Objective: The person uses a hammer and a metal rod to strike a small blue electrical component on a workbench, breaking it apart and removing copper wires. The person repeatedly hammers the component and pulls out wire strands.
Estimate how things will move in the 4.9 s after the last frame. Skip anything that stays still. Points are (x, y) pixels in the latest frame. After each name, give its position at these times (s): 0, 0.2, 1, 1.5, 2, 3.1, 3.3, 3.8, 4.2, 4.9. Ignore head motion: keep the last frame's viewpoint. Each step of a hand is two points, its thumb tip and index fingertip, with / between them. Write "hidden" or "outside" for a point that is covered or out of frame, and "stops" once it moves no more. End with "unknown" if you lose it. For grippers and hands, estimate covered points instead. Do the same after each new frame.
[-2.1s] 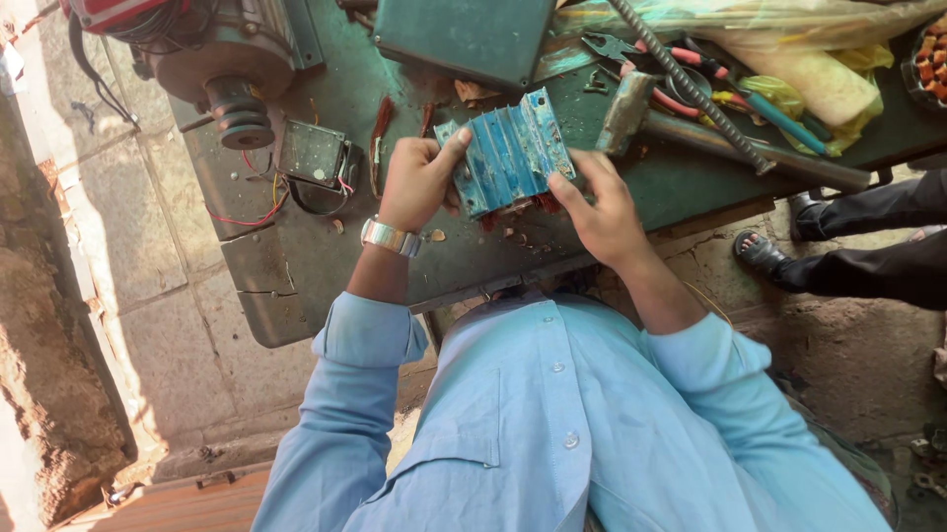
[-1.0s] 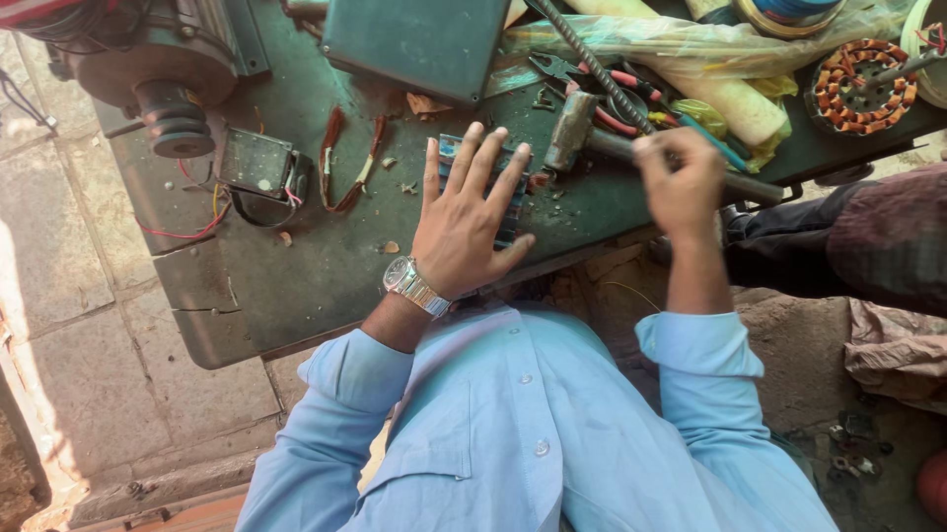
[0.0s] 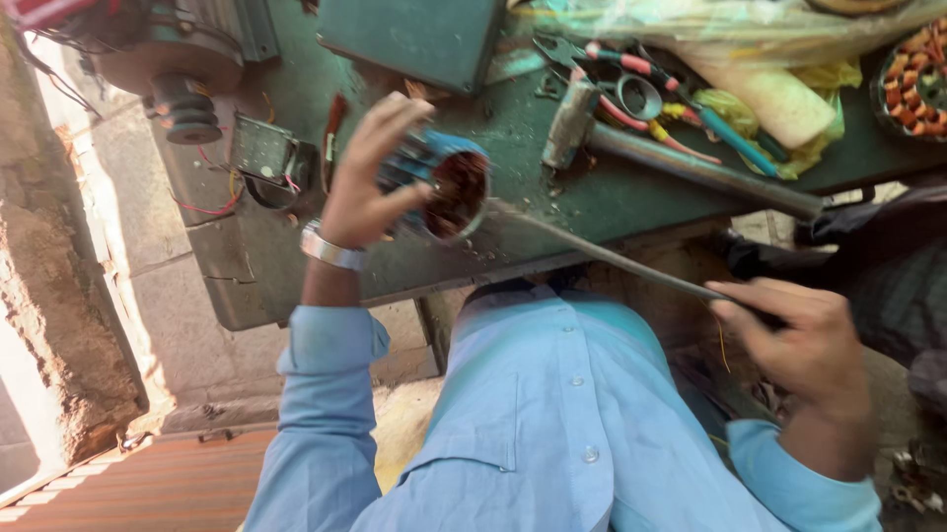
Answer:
blue finned motor housing: (432, 180) (417, 179) (426, 184) (470, 181) (460, 183) stops
ribbed steel rod: (621, 262) (557, 248) (543, 229) (581, 231) (607, 254) (597, 242) (593, 243) (600, 236) (625, 228) (626, 228)
steel-handled hammer: (658, 158) (658, 158) (658, 158) (658, 158) (658, 158) (658, 158) (658, 158) (658, 158) (658, 158) (738, 267)
left hand: (428, 196)/(424, 110) (410, 191)/(403, 101) (418, 195)/(417, 109) (504, 189)/(509, 126) (541, 246)/(573, 216) (539, 265)/(551, 180) (525, 247)/(530, 193) (554, 235)/(520, 214) (559, 226)/(524, 211) (558, 222)/(521, 208)
right hand: (716, 309)/(717, 284) (652, 295)/(655, 272) (593, 279)/(572, 239) (626, 264)/(611, 240) (624, 258)/(613, 241) (606, 261)/(595, 237) (606, 263)/(595, 240) (607, 252)/(600, 230) (692, 156)/(707, 127) (707, 262)/(712, 254)

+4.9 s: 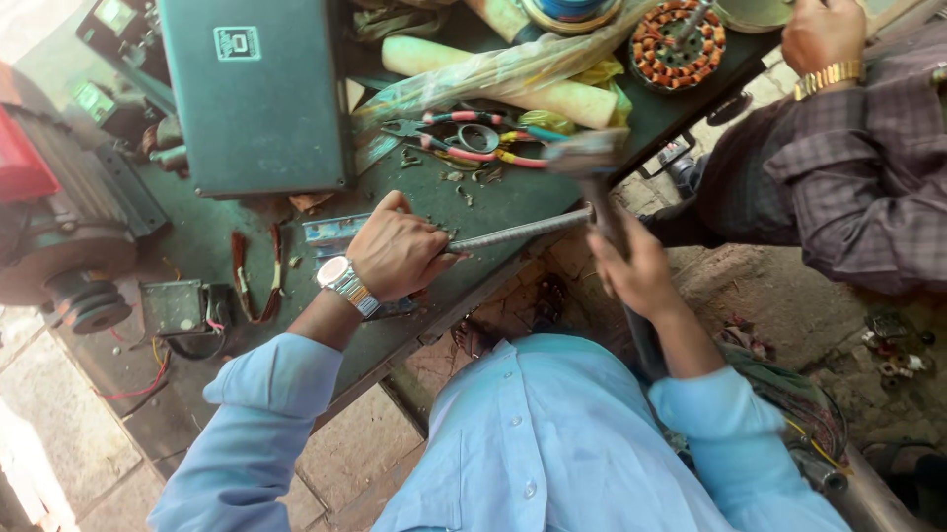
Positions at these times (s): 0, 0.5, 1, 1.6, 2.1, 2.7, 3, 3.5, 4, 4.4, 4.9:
blue finned motor housing: (364, 266) (359, 263) (357, 262) (357, 262) (354, 257) (348, 267) (342, 266) (371, 279) (364, 255) (345, 256) (355, 274)
ribbed steel rod: (500, 236) (489, 227) (499, 242) (503, 233) (499, 228) (501, 239) (494, 231) (446, 248) (478, 267) (455, 262) (466, 258)
steel-handled hammer: (613, 233) (656, 301) (660, 292) (653, 295) (738, 285) (753, 271) (649, 296) (597, 234) (564, 225) (557, 213) (563, 220)
left hand: (459, 260)/(425, 262) (455, 255)/(418, 260) (456, 262)/(429, 259) (459, 258)/(477, 232) (463, 254)/(459, 241) (464, 261)/(457, 252) (456, 257)/(447, 250) (416, 269)/(417, 251) (379, 216)/(369, 202) (330, 200)/(322, 188) (360, 247)/(343, 238)
right hand: (591, 241)/(594, 234) (638, 318)/(639, 309) (638, 314)/(634, 284) (628, 312)/(625, 284) (735, 289)/(710, 275) (745, 275)/(728, 266) (641, 297)/(636, 294) (578, 257)/(581, 229) (542, 228)/(546, 220) (533, 215)/(536, 209) (541, 211)/(542, 201)

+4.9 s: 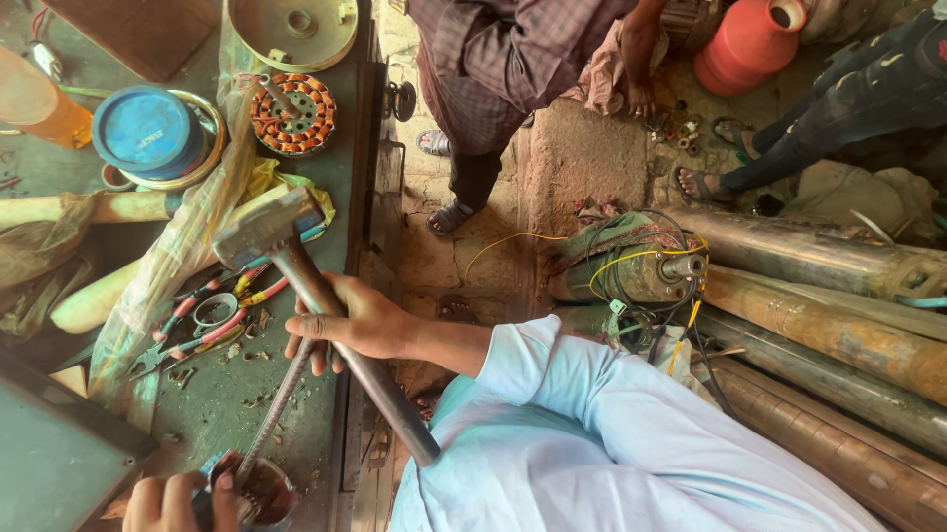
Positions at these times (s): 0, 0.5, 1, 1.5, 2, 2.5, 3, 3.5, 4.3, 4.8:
blue finned motor housing: (241, 495) (207, 529) (237, 437) (208, 448) (212, 458) (210, 441) (204, 432) (210, 437) (200, 443) (203, 442)
ribbed steel rod: (274, 414) (287, 386) (310, 306) (295, 310) (304, 297) (295, 304) (298, 312) (312, 314) (259, 295) (304, 308)
steel-handled hammer: (326, 307) (335, 294) (358, 192) (342, 199) (350, 220) (333, 225) (441, 269) (468, 192) (459, 323) (572, 196)
left hand: (222, 471)/(199, 481) (202, 435)/(201, 463) (231, 339)/(224, 370) (209, 381)/(149, 386) (279, 394)/(252, 354) (272, 374)/(257, 367) (276, 375)/(259, 381) (277, 377)/(264, 376) (257, 369)/(250, 371) (273, 376)/(264, 378)
right hand: (292, 325)/(297, 310) (312, 306)/(317, 294) (335, 214)/(342, 206) (314, 212)/(324, 201) (325, 216)/(330, 208) (306, 236)/(311, 232) (410, 257)/(406, 256) (447, 213)/(445, 225) (437, 318)/(447, 323) (560, 148)/(555, 177)

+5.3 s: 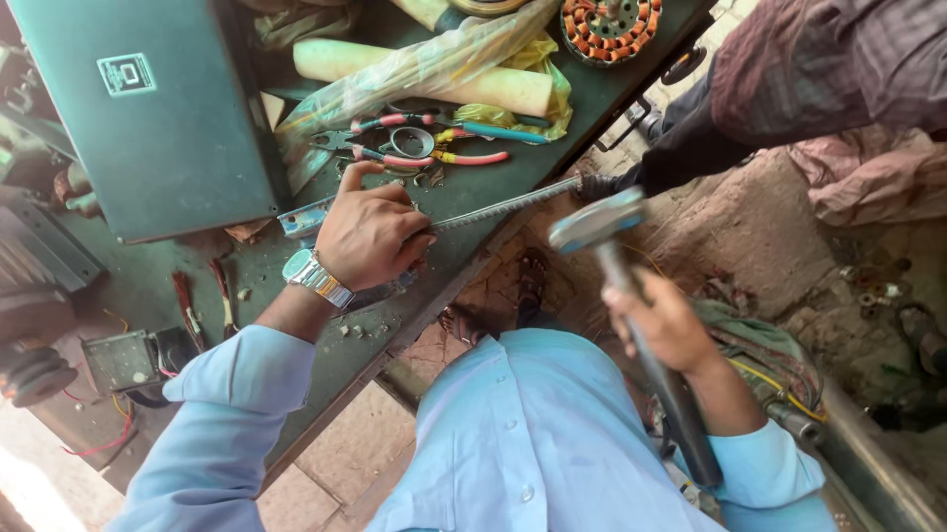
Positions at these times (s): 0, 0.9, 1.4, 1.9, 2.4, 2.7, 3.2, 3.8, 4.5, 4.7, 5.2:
blue finned motor housing: (348, 250) (356, 250) (353, 244) (351, 243) (350, 242) (349, 245) (349, 237) (344, 238) (355, 223) (349, 226) (344, 246)
ribbed steel rod: (493, 210) (511, 210) (494, 202) (495, 194) (494, 198) (496, 211) (492, 189) (496, 188) (499, 188) (496, 188) (493, 197)
steel-handled hammer: (633, 307) (597, 182) (651, 207) (670, 257) (809, 193) (648, 265) (752, 205) (808, 189) (765, 194) (644, 228) (787, 203)
left hand: (430, 241)/(418, 238) (468, 245)/(441, 230) (459, 229)/(437, 230) (459, 225)/(438, 224) (458, 224)/(435, 227) (459, 230)/(439, 232) (455, 218)/(447, 208) (452, 219)/(441, 214) (455, 219)/(440, 215) (447, 220)/(430, 221) (438, 227)/(438, 222)
right hand: (610, 290)/(610, 293) (582, 159)/(577, 157) (639, 183)/(621, 186) (673, 223)/(648, 231) (790, 193)/(746, 198) (639, 233)/(621, 243) (758, 192)/(725, 170) (826, 174)/(781, 152) (774, 168)/(742, 161) (658, 201)/(639, 193) (806, 167)/(766, 162)

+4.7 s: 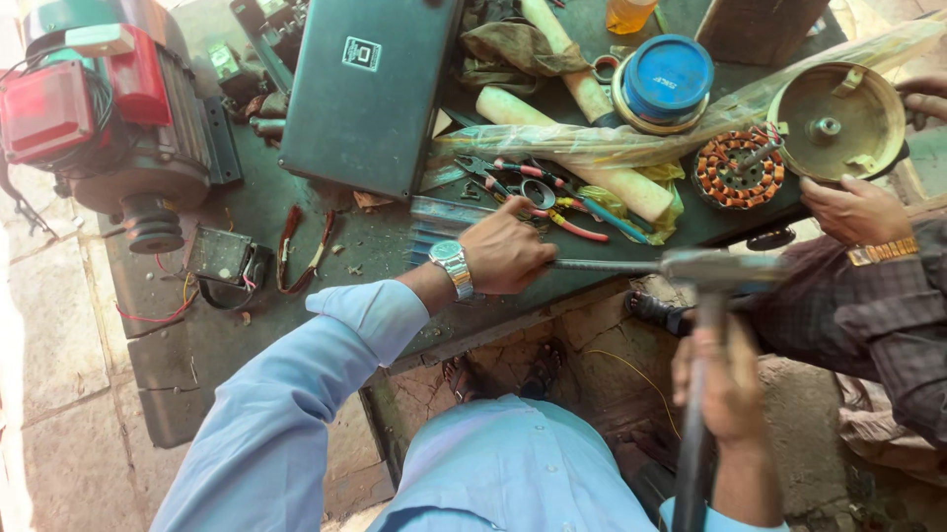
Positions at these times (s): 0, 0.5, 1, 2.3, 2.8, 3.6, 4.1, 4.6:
ribbed steel rod: (592, 265) (586, 271) (584, 270) (588, 262) (583, 267) (585, 293) (610, 309) (569, 301)
steel-handled hammer: (706, 355) (847, 386) (691, 370) (711, 354) (838, 367) (667, 326) (666, 328) (643, 333)
copper wire bundle: hidden hidden hidden hidden hidden (398, 262) (418, 251) hidden
left hand: (539, 271)/(524, 266) (529, 273)/(532, 269) (526, 272)/(526, 270) (545, 268)/(540, 260) (544, 278)/(534, 268) (527, 287)/(526, 286) (563, 289)/(555, 273) (502, 258)/(519, 243)
right hand: (729, 335)/(711, 324) (875, 361)/(838, 344) (693, 336)/(676, 328) (737, 336)/(711, 328) (835, 344)/(803, 324) (649, 298)/(654, 291) (649, 300)/(657, 299) (633, 305)/(648, 302)

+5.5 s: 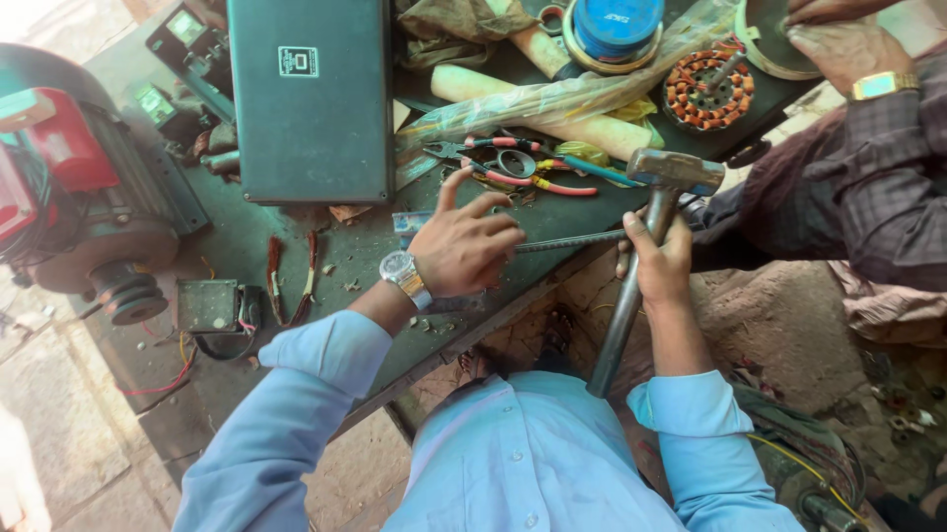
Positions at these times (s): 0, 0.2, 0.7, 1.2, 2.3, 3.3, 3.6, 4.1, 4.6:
blue finned motor housing: (442, 259) (443, 265) (449, 239) (450, 237) (431, 233) (439, 236) (439, 235) (457, 230) (468, 229)
ribbed steel rod: (577, 241) (572, 234) (578, 233) (580, 240) (535, 239) (543, 241) (527, 237) (542, 228) hidden
steel-handled hammer: (648, 248) (643, 240) (649, 242) (661, 249) (680, 334) (676, 318) (655, 318) (646, 315) (622, 308)
copper wire bundle: hidden hidden (398, 256) (395, 253) hidden (380, 247) (376, 244) (373, 252) (379, 266)
left hand: (501, 260)/(515, 240) (506, 289)/(511, 266) (522, 251)/(518, 236) (530, 260)/(522, 248) (500, 253)/(499, 243) (519, 256)/(507, 250) (502, 251)/(496, 241) (507, 240)/(516, 233) (518, 240)/(520, 237)
right hand: (628, 215)/(640, 215) (625, 208)/(638, 206) (631, 206)/(645, 206) (639, 215)/(655, 212) (696, 271)/(677, 280) (664, 268)/(647, 274) (643, 269)/(630, 271) (637, 268)/(628, 275) (587, 275)/(595, 266)

